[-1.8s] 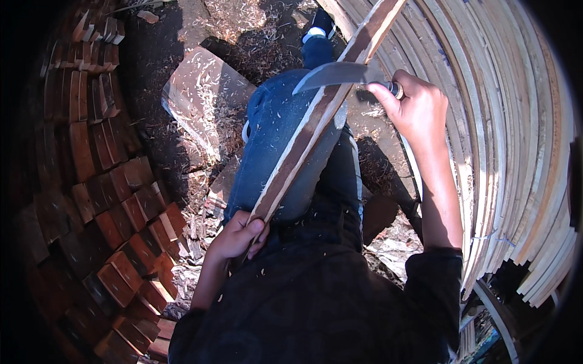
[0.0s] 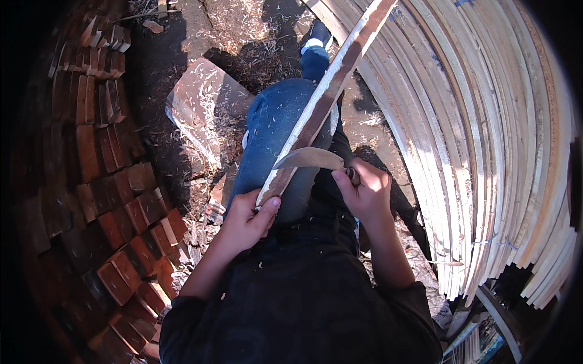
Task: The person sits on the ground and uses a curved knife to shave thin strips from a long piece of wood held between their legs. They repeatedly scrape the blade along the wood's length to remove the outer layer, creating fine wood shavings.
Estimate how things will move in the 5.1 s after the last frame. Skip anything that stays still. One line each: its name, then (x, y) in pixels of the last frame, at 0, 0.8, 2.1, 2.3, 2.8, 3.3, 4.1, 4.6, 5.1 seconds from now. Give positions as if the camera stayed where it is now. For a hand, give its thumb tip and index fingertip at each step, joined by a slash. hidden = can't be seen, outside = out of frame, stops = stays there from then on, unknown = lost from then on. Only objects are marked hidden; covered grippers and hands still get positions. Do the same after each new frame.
long wooden strip with brown bark: (326, 96) (334, 103) (324, 107) (323, 103) (333, 91) (333, 82) (327, 56) (318, 56) (335, 56)
curved knife: (321, 159) (383, 85) (340, 119) (349, 98) (323, 127) (327, 115) (317, 111) (354, 49) (359, 136)
left hand: (278, 198)/(275, 212) (281, 199)/(277, 209) (279, 196)/(277, 211) (280, 196)/(279, 209) (280, 193)/(277, 210) (279, 190)/(276, 206) (268, 184)/(267, 200) (279, 200)/(265, 203) (282, 202)/(269, 205)
right hand: (333, 172)/(352, 177) (386, 98)/(409, 108) (353, 128)/(379, 130) (367, 103)/(394, 109) (340, 128)/(370, 129) (350, 114)/(379, 116) (336, 124)/(360, 115) (363, 78)/(378, 82) (344, 149)/(348, 144)

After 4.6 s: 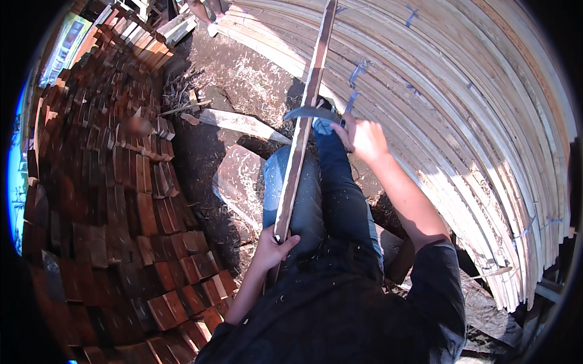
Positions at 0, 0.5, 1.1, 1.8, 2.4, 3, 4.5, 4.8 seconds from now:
long wooden strip with brown bark: (302, 127) (314, 124) (319, 136) (330, 144) stops
curved knife: (323, 114) (365, 180) (380, 126) (364, 126) (339, 185) (363, 137) (358, 140) (341, 171)
left hand: (298, 236)/(289, 240) (301, 237)/(292, 242) (302, 239)/(297, 238) (294, 243)/(289, 242) stops
right hand: (336, 132)/(351, 130) (355, 194)/(359, 190) (375, 164)/(371, 152) (369, 165)/(365, 153) (364, 179)/(357, 167) (373, 169)/(370, 154) (369, 167)/(365, 160) (360, 178)/(359, 167)

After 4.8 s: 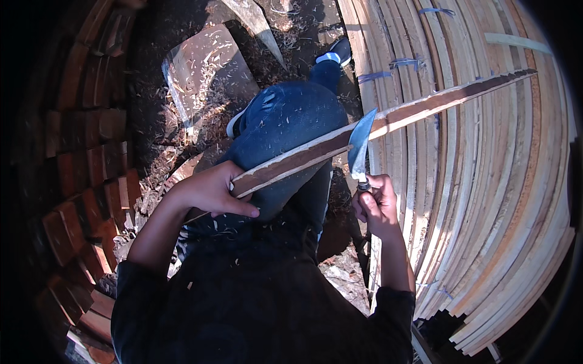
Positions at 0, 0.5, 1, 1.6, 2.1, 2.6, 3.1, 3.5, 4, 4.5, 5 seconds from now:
curved knife: (358, 160) (357, 157) (368, 158) (354, 161) (378, 165) (314, 191) (355, 165) (374, 155) (350, 163) (348, 169) (401, 151)
right hand: (377, 188)/(378, 172) (372, 190)/(372, 172) (379, 190)/(379, 173) (377, 186)/(377, 173) (388, 184)/(362, 182) (358, 201)/(346, 189) (382, 189)/(375, 172) (393, 184)/(380, 166) (381, 185)/(368, 172) (370, 190)/(358, 178) (390, 183)/(377, 168)

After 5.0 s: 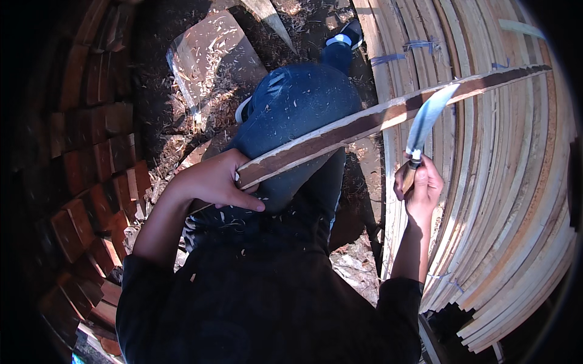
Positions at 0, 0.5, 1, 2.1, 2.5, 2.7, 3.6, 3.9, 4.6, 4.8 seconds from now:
long wooden strip with brown bark: (379, 117) (378, 119) (381, 116) (379, 103) (349, 77) (345, 82) (340, 94) (340, 95) (339, 96) (332, 94)
curved knife: (418, 136) (414, 137) (358, 155) (385, 155) (313, 150) (307, 150) (337, 131) (318, 133) (326, 138) (332, 129)
left hand: (258, 210)/(251, 195) (259, 210)/(250, 197) (260, 209)/(240, 194) (256, 190)/(243, 198) (246, 192)/(240, 206) (249, 190)/(242, 204) stops
right hand: (406, 172)/(392, 154) (404, 173)/(394, 152) (386, 181)/(377, 159) (356, 169)/(367, 164) (319, 177)/(329, 169) (317, 176)/(329, 170) (344, 142)/(371, 151) (331, 155)/(354, 161) (336, 154)/(358, 166) (341, 141)/(371, 150)

